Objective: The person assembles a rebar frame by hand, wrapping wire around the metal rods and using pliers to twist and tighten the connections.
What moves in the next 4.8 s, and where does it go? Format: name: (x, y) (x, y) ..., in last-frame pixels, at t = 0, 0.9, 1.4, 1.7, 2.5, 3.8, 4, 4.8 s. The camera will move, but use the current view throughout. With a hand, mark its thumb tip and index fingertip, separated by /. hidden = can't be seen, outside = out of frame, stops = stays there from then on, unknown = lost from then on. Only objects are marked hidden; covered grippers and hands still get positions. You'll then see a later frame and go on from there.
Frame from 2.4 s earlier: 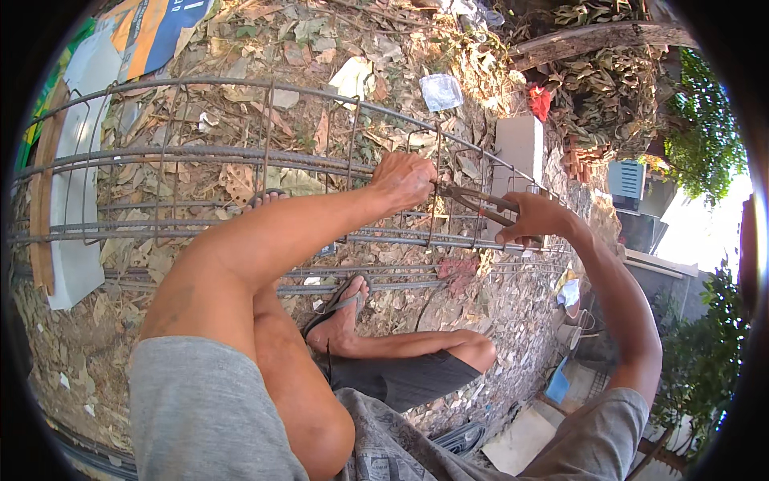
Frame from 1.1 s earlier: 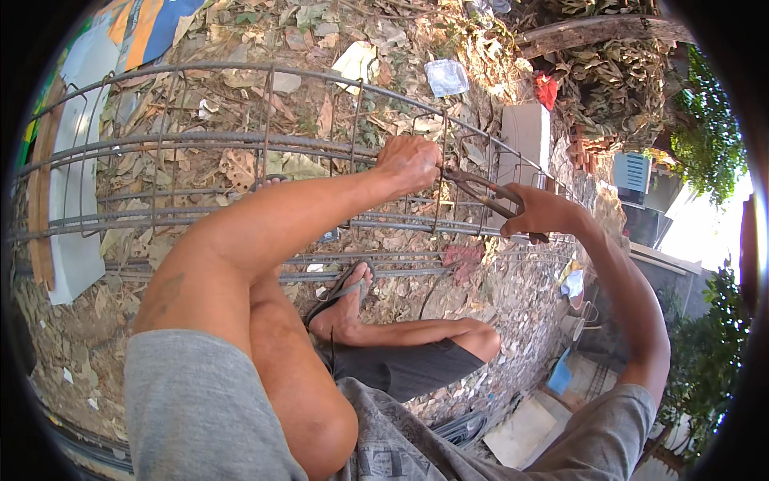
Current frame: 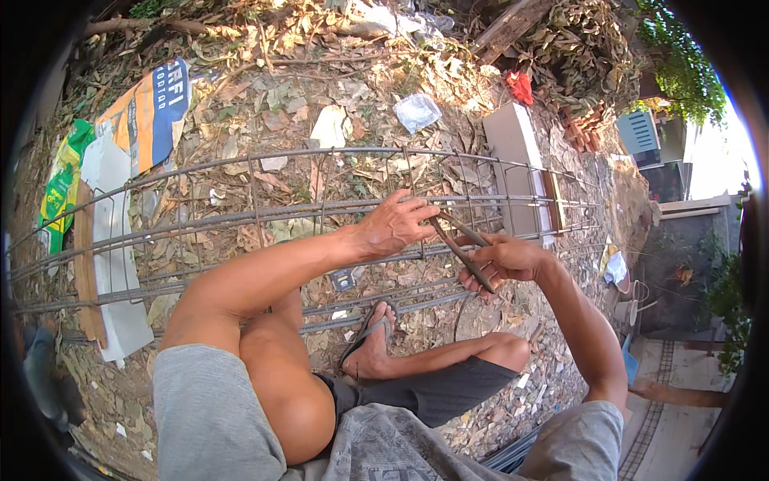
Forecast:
metal pincer pliers: (461, 244) (470, 314) (510, 274) (448, 235) (431, 252) stops
thin tie wire: hidden (437, 214) (406, 237) (368, 280) (393, 255) (385, 271) (396, 272) (386, 302)
left hand: (415, 233)/(429, 229) (418, 230)/(424, 223) (403, 249)/(385, 253) (370, 287)/(356, 289) (384, 251)/(381, 254) (386, 272)/(379, 270) (395, 276)/(388, 268) (373, 308)/(377, 298)
right hand: (471, 254)/(458, 246) (483, 340)/(477, 315) (521, 268)/(507, 248) (453, 223)/(447, 211) (411, 265)/(408, 255) (391, 283)/(388, 276) (397, 284)/(398, 280) (395, 314)/(393, 309)

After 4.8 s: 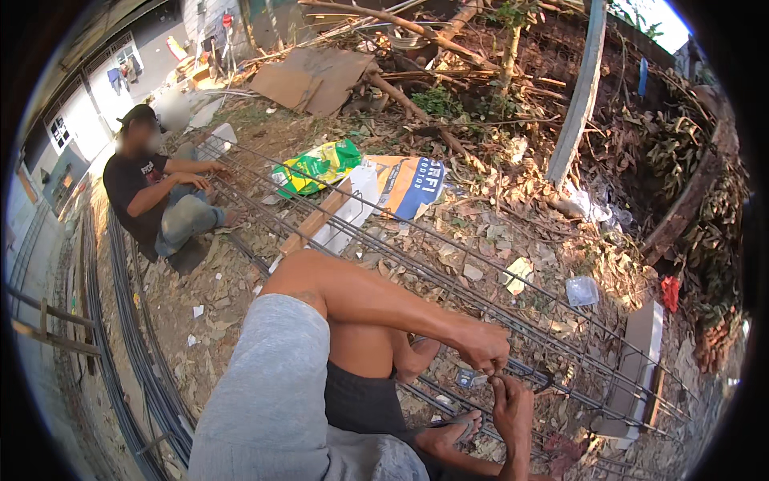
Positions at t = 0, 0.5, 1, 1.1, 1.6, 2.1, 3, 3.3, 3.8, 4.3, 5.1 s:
thin tie wire: (495, 374) (467, 362) (469, 349) (464, 356) (492, 375) (473, 348) (479, 350) (487, 346) (483, 345) (484, 346) (484, 357)
rectangular rebar stirrup: hidden hidden hidden hidden (485, 306) (474, 319) (488, 326) (491, 324) (491, 322) (497, 313) (498, 319)
left hand: (484, 374)/(490, 372) (451, 338)/(459, 341) (447, 318)/(457, 322) (443, 324)/(452, 328) (479, 297)/(474, 288) (502, 295)/(491, 296) (507, 299)/(498, 300) (505, 300)/(497, 298) (504, 287)/(490, 288) (516, 275)/(514, 272) (515, 282)/(510, 284)
right hand: (496, 381)/(496, 381) (476, 382)/(473, 367) (478, 390)/(478, 378) (471, 391)/(470, 381) (482, 379)/(485, 382) (469, 348)/(476, 349) (480, 351)/(483, 353) (481, 352)/(489, 349) (477, 354)/(485, 345) (477, 357)/(485, 347) (475, 368)/(484, 358)

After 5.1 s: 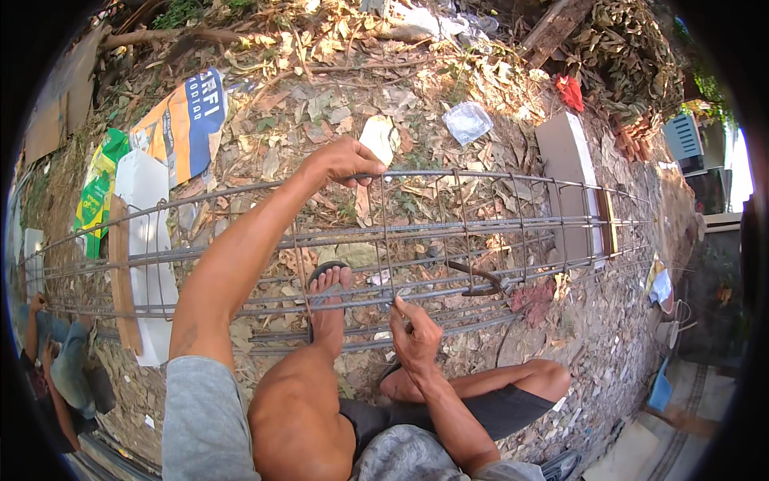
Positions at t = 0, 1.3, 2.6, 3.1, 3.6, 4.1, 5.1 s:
thin tie wire: (398, 296) (394, 167) (388, 176) (388, 172) (384, 160) (388, 166) (382, 183)
rectangular rebar stirrup: (387, 237) (396, 242) (394, 243) (397, 245) (397, 241) (394, 242) (388, 202)
left hand: (383, 171)/(377, 171) (388, 171)/(385, 173) (386, 174)/(388, 175) (384, 172)/(385, 178) (384, 171)/(387, 185) (388, 168)/(390, 184) (376, 184)/(382, 171)
right hand: (395, 312)/(399, 299) (408, 140)/(402, 157) (397, 190)/(399, 181) (397, 164)/(397, 171) (389, 151)/(389, 147) (385, 150)/(391, 151) (379, 224)/(384, 206)

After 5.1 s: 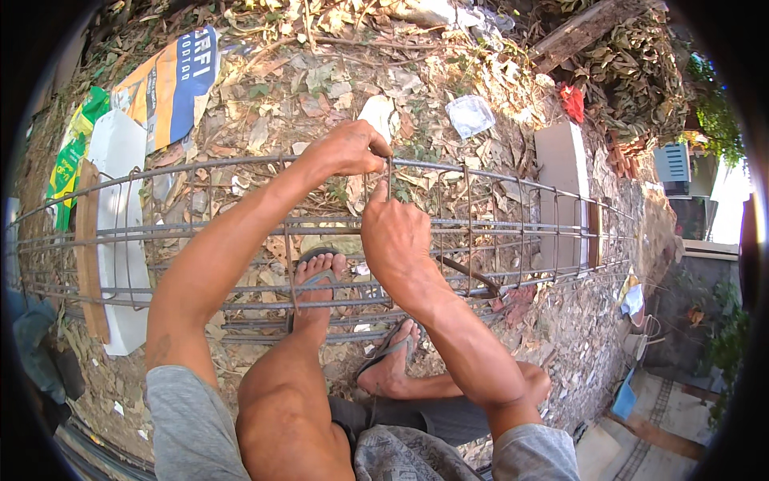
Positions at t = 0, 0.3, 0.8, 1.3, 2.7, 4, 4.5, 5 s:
metal pincer pliers: (473, 278) (473, 278) (473, 278) (473, 278) (473, 278) (482, 282) (606, 275) (436, 138)
thin tie wire: (387, 168) (387, 169) (378, 167) (382, 162) (392, 154) (378, 153) (385, 157) (396, 155)
rectangular rebar stirrup: (390, 190) (392, 274) (390, 207) (390, 208) (400, 232) stops
right hand: (380, 213)/(386, 193) (356, 206)/(362, 202) (340, 195)/(351, 190) (308, 186)/(316, 184) (410, 144)/(424, 137) (464, 298)/(492, 272) (625, 262)/(620, 235) (511, 134)/(461, 121)

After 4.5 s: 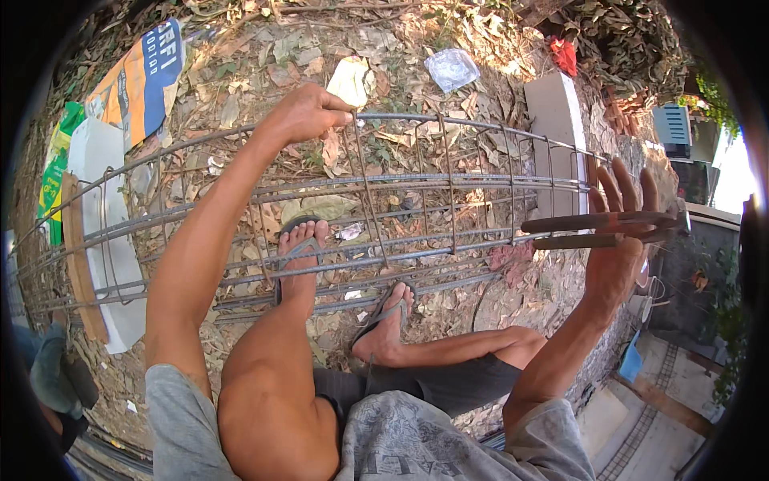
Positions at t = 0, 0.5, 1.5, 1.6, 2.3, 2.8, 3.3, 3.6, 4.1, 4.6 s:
metal pincer pliers: (607, 228) (419, 80) (398, 78) (401, 80) (396, 90) (404, 85) (395, 82) (412, 86) (410, 80) (396, 77)
left hand: (346, 123)/(347, 116) (355, 121)/(359, 110) (349, 121)/(363, 117) (350, 121)/(363, 116) (353, 121)/(367, 113) (369, 137)/(364, 116) (382, 148)/(351, 123) (380, 150)/(364, 113) (379, 150)/(361, 114) (378, 150)/(358, 116)
right hand: (628, 214)/(620, 185) (483, 74)/(425, 64) (450, 45)/(389, 67) (458, 51)/(399, 73) (440, 67)/(434, 63) (455, 71)/(425, 44) (416, 58)/(451, 48) (428, 71)/(482, 81) (453, 56)/(440, 38) (458, 66)/(444, 44)

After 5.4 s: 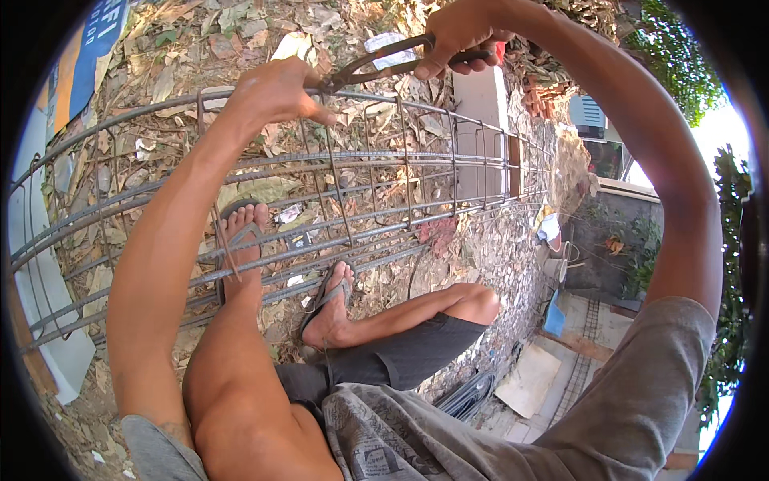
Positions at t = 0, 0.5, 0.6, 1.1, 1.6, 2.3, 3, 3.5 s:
metal pincer pliers: (382, 63) (366, 57) (364, 57) (374, 67) (387, 73) (386, 77) (439, 153) (454, 282)
left hand: (326, 125)/(311, 91) (321, 124)/(313, 89) (320, 122)/(313, 87) (330, 128)/(308, 93) (333, 130)/(310, 91) (337, 135)/(310, 91) (352, 123)/(386, 86) (343, 45)/(339, 47)
right hand: (417, 77)/(445, 73) (411, 42)/(410, 17) (404, 44)/(407, 16) (422, 58)/(399, 30) (432, 98)/(437, 84) (422, 83)/(443, 95) (464, 185)/(447, 155) (461, 305)/(450, 283)

